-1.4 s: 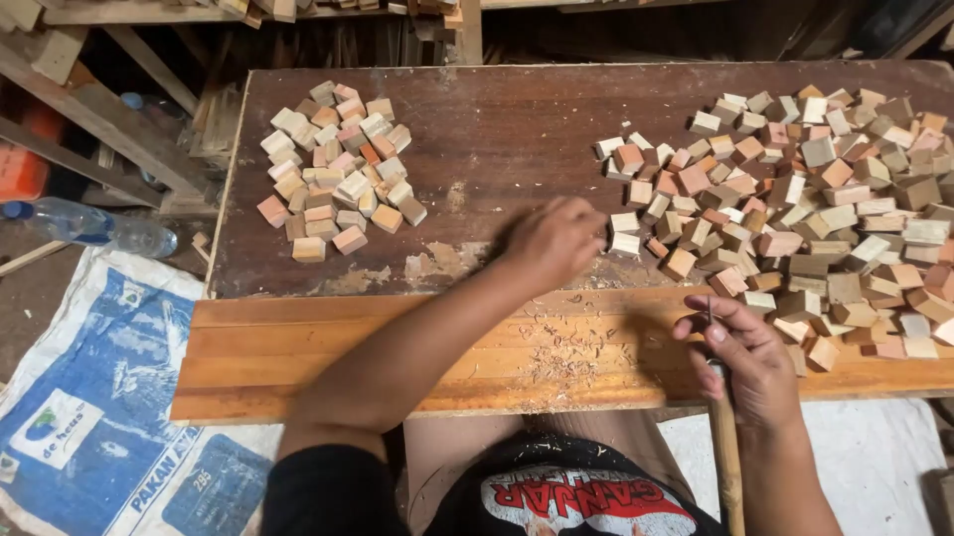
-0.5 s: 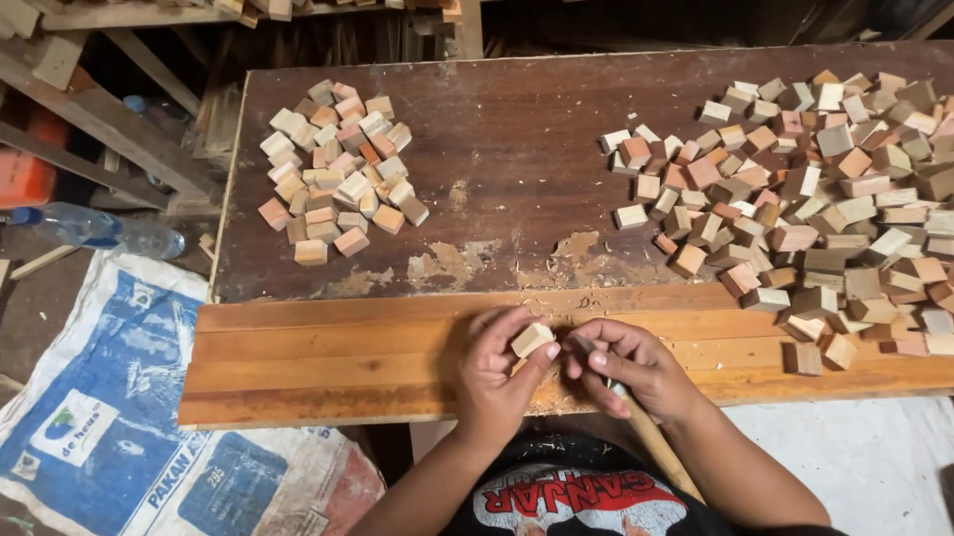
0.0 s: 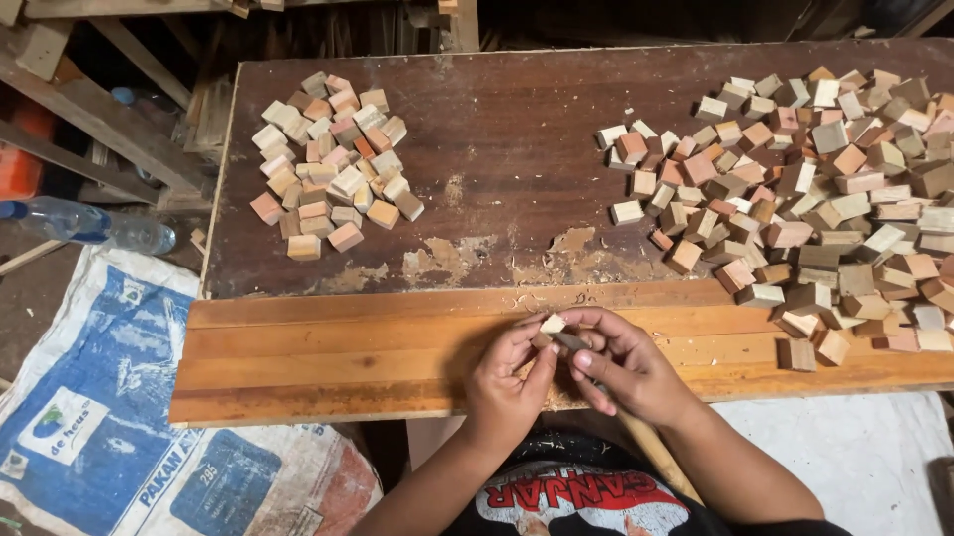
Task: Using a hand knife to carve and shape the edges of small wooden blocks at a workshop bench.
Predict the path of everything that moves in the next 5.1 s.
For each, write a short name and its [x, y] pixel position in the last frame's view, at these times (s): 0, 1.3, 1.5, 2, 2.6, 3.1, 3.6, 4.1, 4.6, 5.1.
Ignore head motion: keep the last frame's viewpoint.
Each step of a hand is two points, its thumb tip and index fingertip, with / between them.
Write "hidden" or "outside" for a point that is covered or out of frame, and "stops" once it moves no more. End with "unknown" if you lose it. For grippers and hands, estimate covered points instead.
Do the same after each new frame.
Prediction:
small pale wooden block: [550, 328] [544, 334] [551, 340] [554, 343] [556, 346] [555, 346] [549, 343] [551, 346] [550, 342] [558, 345]
right hand: [578, 360]/[556, 322] [577, 357]/[551, 324] [607, 349]/[584, 297] [580, 378]/[558, 340] [582, 381]/[560, 346] [593, 372]/[570, 345] [573, 380]/[550, 333] [576, 377]/[552, 341] [579, 372]/[558, 336] [593, 357]/[569, 331]

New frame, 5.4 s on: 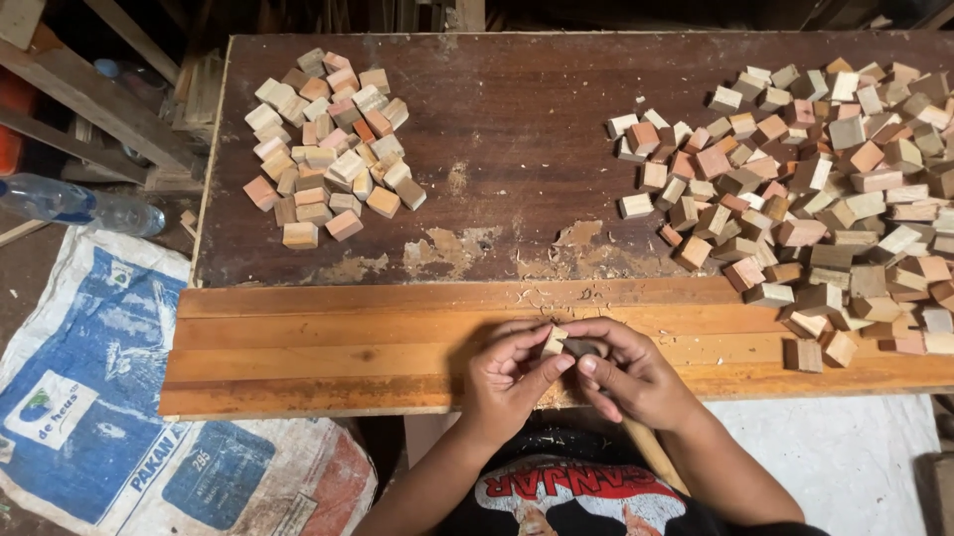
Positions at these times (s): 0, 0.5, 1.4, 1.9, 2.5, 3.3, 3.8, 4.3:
right hand: [586, 361]/[564, 331] [588, 372]/[564, 321] [585, 374]/[564, 343] [596, 360]/[578, 338] [598, 368]/[573, 332] [580, 357]/[556, 332] [583, 363]/[560, 328] [605, 371]/[583, 324]

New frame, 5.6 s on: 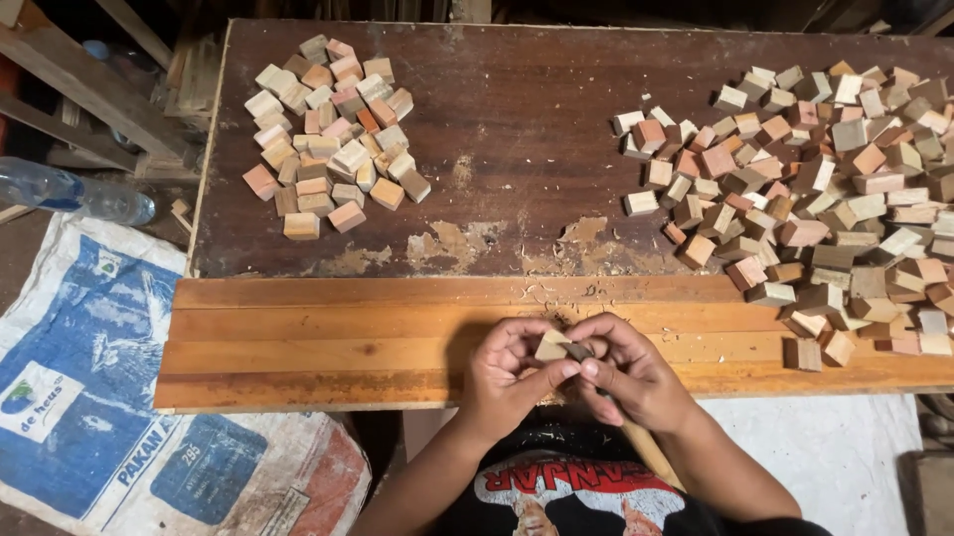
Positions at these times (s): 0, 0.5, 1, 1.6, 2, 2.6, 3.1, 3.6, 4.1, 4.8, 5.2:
carving knife with long wooden handle: [642, 444] [644, 447] [650, 444] [648, 444] [650, 446] [649, 449] [656, 448] [650, 447] [659, 445] [660, 437] [580, 303]
small pale wooden block: [552, 347] [562, 339] [567, 344] [560, 340] [563, 346] [563, 343] [572, 356] [563, 346] [568, 354] [551, 369] [387, 183]
left hand: [573, 367]/[550, 324] [571, 359]/[561, 325] [571, 361]/[563, 328] [565, 355]/[556, 325] [567, 362]/[560, 333] [566, 357]/[559, 331] [571, 377]/[570, 348] [569, 361]/[569, 338] [563, 371]/[568, 347] [538, 377]/[542, 360] [386, 198]/[382, 188]
right hand: [587, 366]/[571, 338] [585, 372]/[568, 324] [593, 364]/[574, 333] [590, 368]/[571, 332] [593, 368]/[574, 338] [591, 374]/[572, 334] [598, 371]/[577, 348] [594, 372]/[575, 343] [611, 357]/[593, 330] [597, 345]/[573, 297] [466, 195]/[459, 170]

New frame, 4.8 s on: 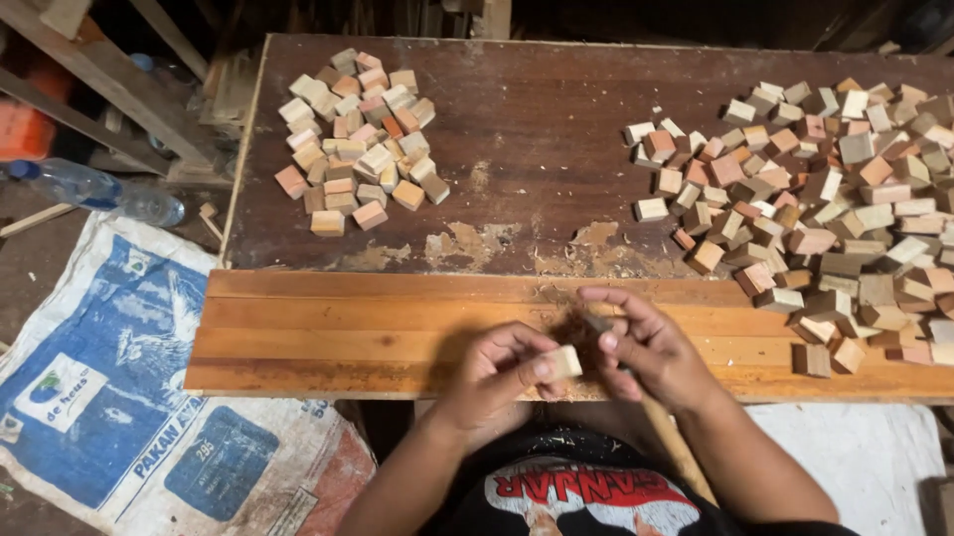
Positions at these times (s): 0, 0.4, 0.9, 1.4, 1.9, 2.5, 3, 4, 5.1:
carving knife with long wooden handle: [666, 432] [590, 305] [666, 345] [719, 428] [664, 437] [643, 441] [642, 435] [641, 440] [647, 435]
small pale wooden block: [560, 363] [408, 188] [398, 196] stops
small pale wooden block: [650, 208] [650, 208] [655, 217] [660, 224] [575, 318] [560, 322] [556, 322] [559, 331] [563, 326]
left hand: [548, 371]/[552, 356] [406, 202]/[403, 192] [471, 212]/[466, 186] [654, 233]/[645, 225] [568, 338]/[565, 301] [557, 341]/[554, 314] [559, 337]/[552, 313] [555, 348]/[554, 322] [559, 342]/[556, 314]
right hand: [606, 343]/[583, 296] [482, 199]/[477, 176] [602, 220]/[591, 174] [715, 339]/[691, 308] [601, 353]/[583, 311] [572, 353]/[559, 311] [579, 348]/[560, 314] [587, 365]/[567, 326] [599, 352]/[582, 328]

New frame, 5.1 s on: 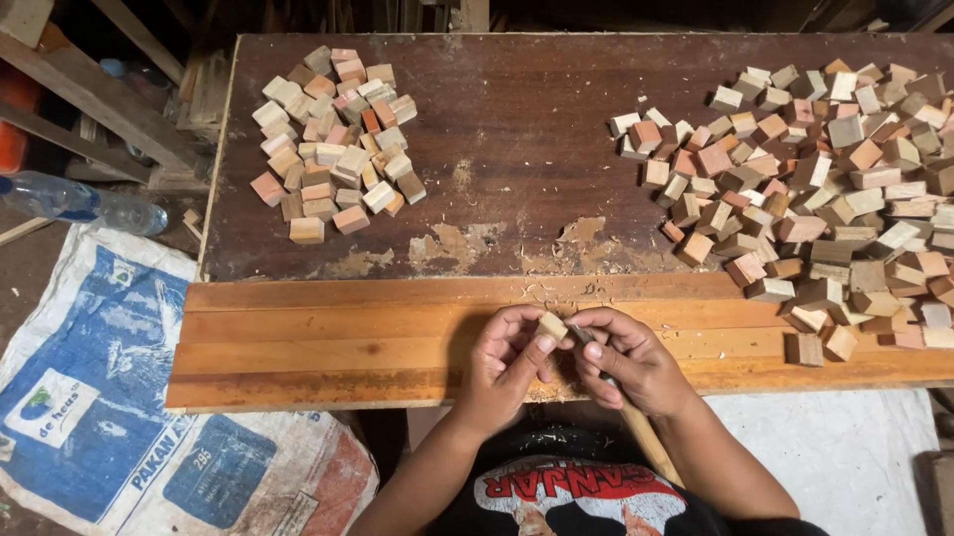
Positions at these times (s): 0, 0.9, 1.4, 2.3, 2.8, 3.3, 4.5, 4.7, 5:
small pale wooden block: [552, 326] [555, 345] [557, 344] [553, 338] [552, 344] [558, 344] [553, 333] stops
left hand: [550, 341]/[546, 312] [557, 366]/[543, 334] [563, 367]/[550, 334] [552, 350]/[549, 329] [556, 355]/[554, 336] [556, 354]/[556, 327] [548, 348]/[547, 329] [552, 346]/[546, 324] [546, 353]/[541, 326]
right hand: [591, 348]/[573, 325] [577, 383]/[555, 336] [583, 370]/[562, 338] [585, 370]/[562, 329] [588, 361]/[572, 337] [614, 350]/[592, 310] [590, 343]/[568, 321] [608, 347]/[588, 309] [583, 369]/[560, 326]

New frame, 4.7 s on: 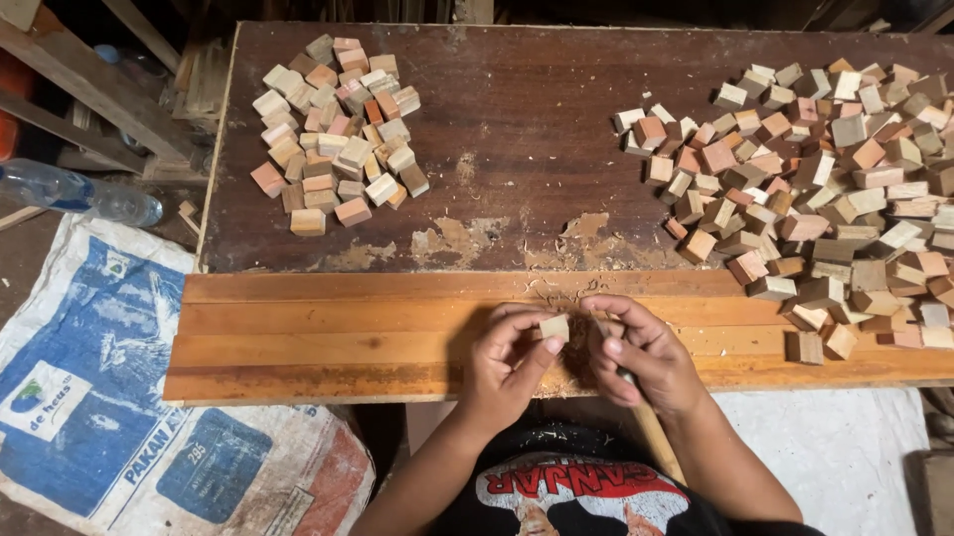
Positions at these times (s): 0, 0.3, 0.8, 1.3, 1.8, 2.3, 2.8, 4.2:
carving knife with long wooden handle: [654, 432] [640, 437] [657, 434] [646, 434] [647, 440] [643, 441] [653, 434] [647, 355]
small pale wooden block: [555, 328] [556, 332] [561, 347] [562, 343] [558, 338] [563, 347] [565, 345] [424, 240]
left hand: [555, 341]/[550, 319] [549, 348]/[544, 321] [562, 357]/[558, 334] [558, 350]/[555, 324] [566, 362]/[550, 321] [568, 372]/[550, 338] [567, 368]/[558, 334] [419, 243]/[416, 239]
right hand: [611, 343]/[591, 304] [585, 365]/[563, 321] [606, 346]/[581, 321] [593, 352]/[574, 332] [598, 368]/[574, 316] [588, 369]/[565, 335] [596, 346]/[575, 321] [548, 247]/[534, 233]

